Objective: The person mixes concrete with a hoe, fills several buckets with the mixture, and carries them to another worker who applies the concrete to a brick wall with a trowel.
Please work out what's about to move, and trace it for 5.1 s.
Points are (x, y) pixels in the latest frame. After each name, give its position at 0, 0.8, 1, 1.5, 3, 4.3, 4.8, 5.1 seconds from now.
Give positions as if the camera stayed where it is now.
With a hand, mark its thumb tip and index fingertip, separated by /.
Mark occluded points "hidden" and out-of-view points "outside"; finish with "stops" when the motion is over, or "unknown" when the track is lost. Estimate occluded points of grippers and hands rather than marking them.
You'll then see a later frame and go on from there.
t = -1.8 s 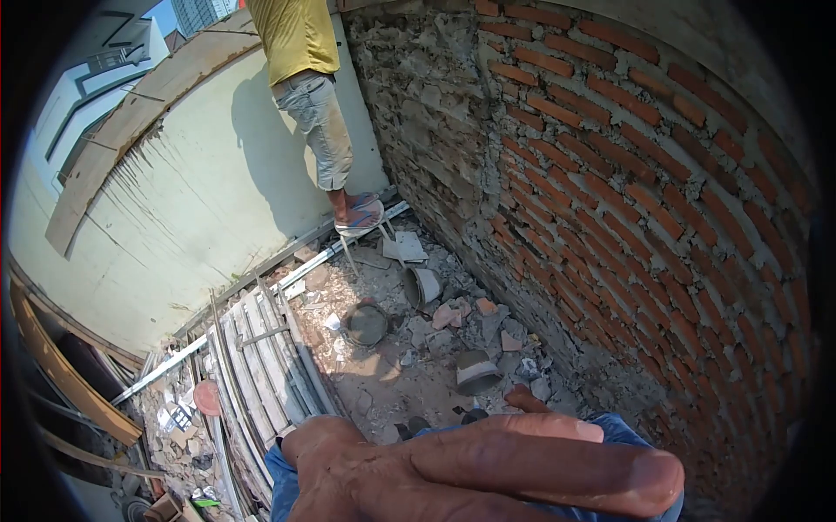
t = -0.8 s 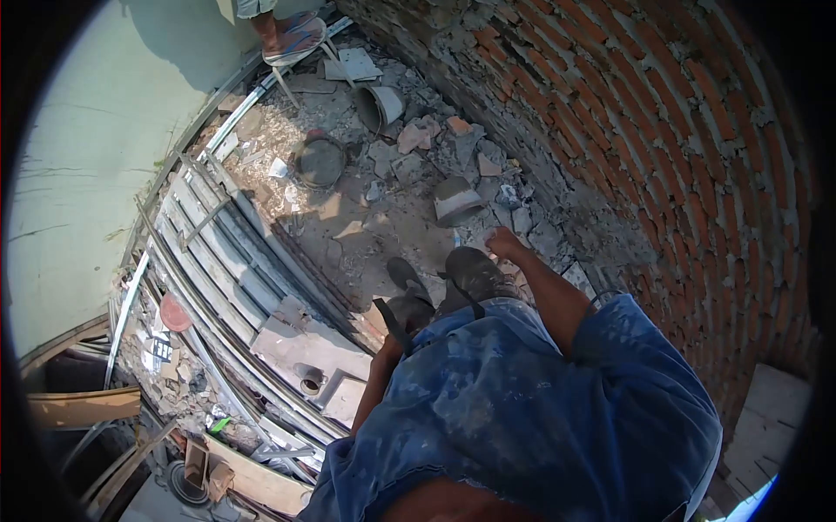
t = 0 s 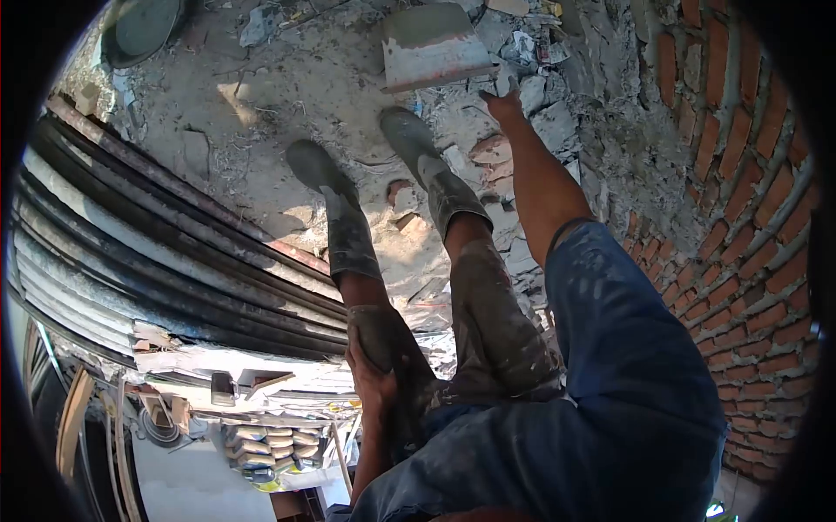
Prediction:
mortar-stained bucket with wire handle: (434, 50) (317, 224) (234, 283) (167, 354) (173, 333) (213, 286) (224, 260) (229, 255)
mortar-stained bucket with wire handle: hidden hidden hidden hidden hidden (45, 310) (132, 212) (213, 176)
left hand: (405, 355)/(352, 326) (339, 451)/(381, 409) outside/(320, 512) (134, 519)/outside (136, 500)/(150, 505) (122, 327)/(118, 312) (195, 303)/(193, 301) (210, 296)/(210, 293)
right hand: (481, 93)/(505, 81) (248, 383)/(266, 335) outside/(234, 504) (422, 16)/outside unknown

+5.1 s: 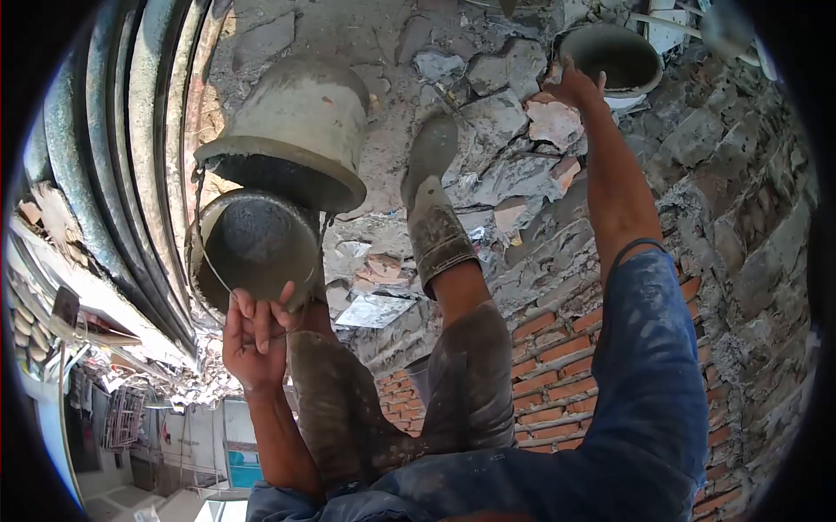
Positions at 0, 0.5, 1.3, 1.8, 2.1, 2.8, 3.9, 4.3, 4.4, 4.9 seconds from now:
mortar-stained bucket with wire handle: (255, 254) (223, 293) (219, 508) outside outside outside outside outside outside outside
mortar-stained bucket with wire handle: (290, 137) (302, 158) (244, 377) outside hidden hidden outside outside outside outside
white mortar-stained bucket with wire handle: (610, 63) (599, 89) (509, 426) (501, 478) outside (468, 501) (498, 486) (472, 473) (461, 469) (473, 481)
left hand: (231, 300)/(249, 308) (220, 324)/(240, 332) outside outside outside outside outside outside stops
right hand: (552, 79)/(571, 56) (624, 148)/(628, 164) outside outside outside (435, 449)/(439, 438) (406, 407)/(411, 402) (381, 419)/(387, 413) (375, 418)/(380, 415) (393, 420)/(397, 414)

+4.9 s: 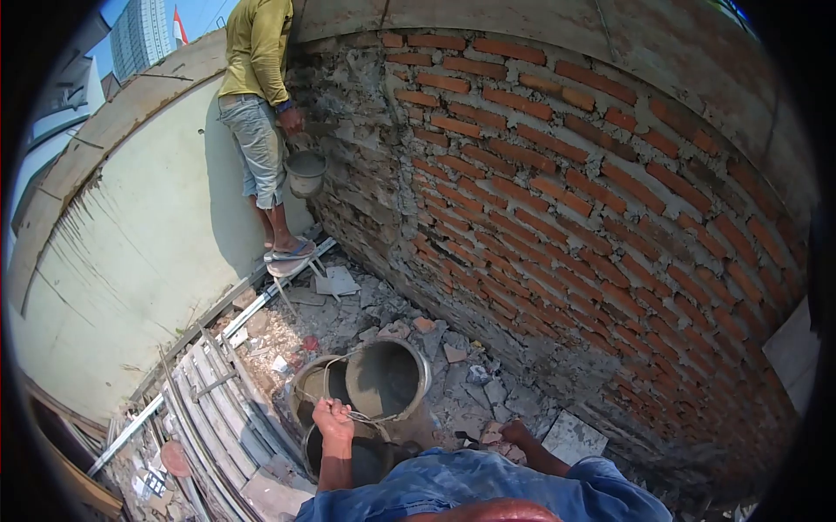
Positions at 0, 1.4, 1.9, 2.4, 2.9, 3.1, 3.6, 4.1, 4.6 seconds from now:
mortar-stained bucket with wire handle: (350, 452) (480, 394) (503, 376) (499, 367) (504, 400) (516, 403) (526, 423) (527, 435) (522, 434)
mortar-stained bucket with wire handle: (323, 389) (539, 362) (569, 376) (566, 385) (558, 377) (563, 381) (576, 417) (573, 444) (572, 438)
white mortar-stained bucket with wire handle: (388, 378) (560, 428) (581, 434) (579, 438) (572, 432) (568, 438) (578, 457) hidden hidden
left hand: (322, 395)/(328, 400) (525, 387)/(533, 392) (499, 348)/(502, 353) (553, 386)/(546, 384) (547, 407)/(541, 404) (537, 404)/(534, 400) (410, 439)/(411, 440) (415, 432)/(416, 432) (414, 432)/(415, 434)
right hand: (502, 434)/(501, 430) (549, 370)/(538, 377) (589, 372)/(583, 383) (564, 370)/(548, 379) (548, 375)/(543, 384) (557, 377)/(555, 388) (566, 409)/(562, 418) (569, 436)/(565, 444) (566, 436)/(561, 442)

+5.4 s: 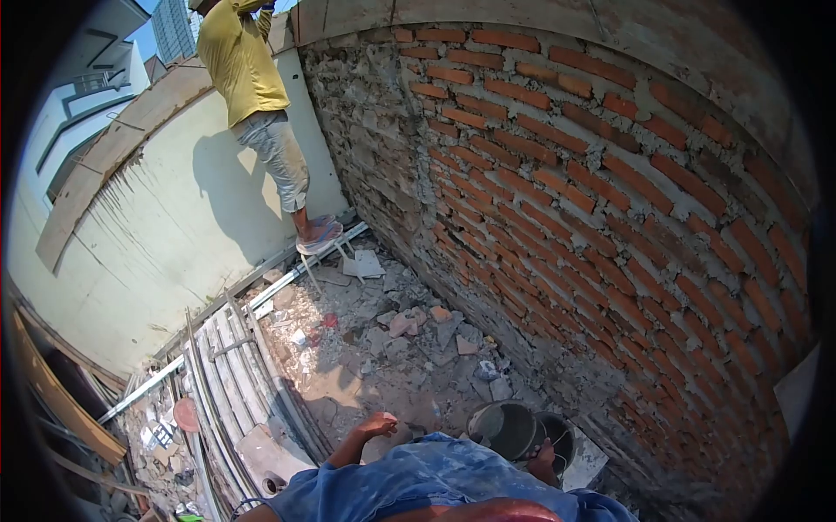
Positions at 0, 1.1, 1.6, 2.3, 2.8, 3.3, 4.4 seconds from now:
mortar-stained bucket with wire handle: (504, 431) (507, 429) (509, 428) (505, 423) (490, 419) stops
mortar-stained bucket with wire handle: (554, 438) (556, 436) (556, 437) (554, 432) (543, 428) stops
left hand: (396, 417)/(397, 421) (427, 437)/(429, 431) (405, 435)/(408, 427) (409, 381)/(409, 384) (399, 384)/(397, 390) (395, 397)/(396, 402) (249, 379)/(300, 369)
right hand: (549, 435)/(542, 441) (550, 431)/(543, 436) (550, 433)/(544, 438) (547, 428)/(539, 434) (535, 427)/(528, 432) stops

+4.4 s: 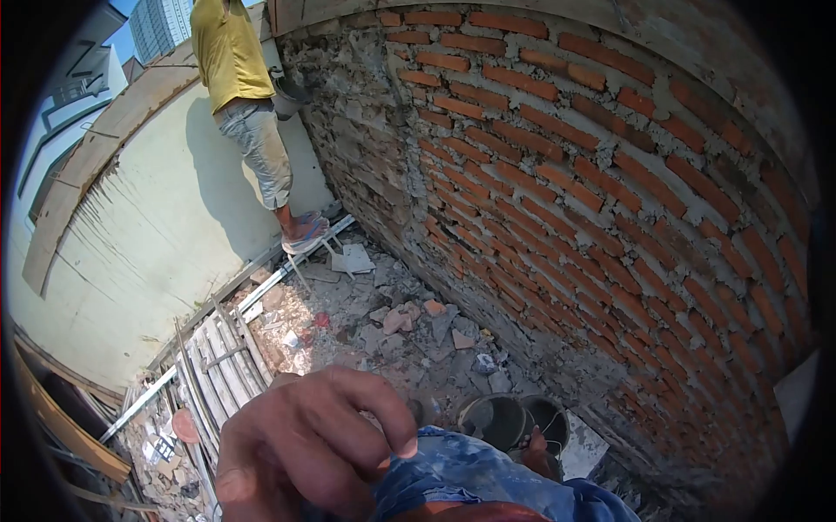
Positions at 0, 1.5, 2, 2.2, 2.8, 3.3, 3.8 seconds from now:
mortar-stained bucket with wire handle: (494, 423) (503, 425) (516, 430) (525, 437) (540, 473) (536, 470) (515, 442)
mortar-stained bucket with wire handle: (546, 422) (552, 426) (567, 433) (574, 441) (579, 496) (571, 496) (561, 461)
white mortar-stained bucket with wire handle: (538, 463) (536, 468) (553, 482) (554, 494) outside outside hidden
left hand: outside (419, 347)/(490, 349) (392, 417)/(391, 413) (413, 399)/(412, 396) (473, 405)/(474, 403) (453, 406)/(453, 405) (411, 408)/(409, 405)
right hand: (537, 424)/(530, 430) (544, 427)/(537, 434) (555, 434)/(545, 441) (558, 445)/(552, 451) (560, 485)/(551, 491) (555, 488)/(548, 492) (549, 456)/(545, 460)

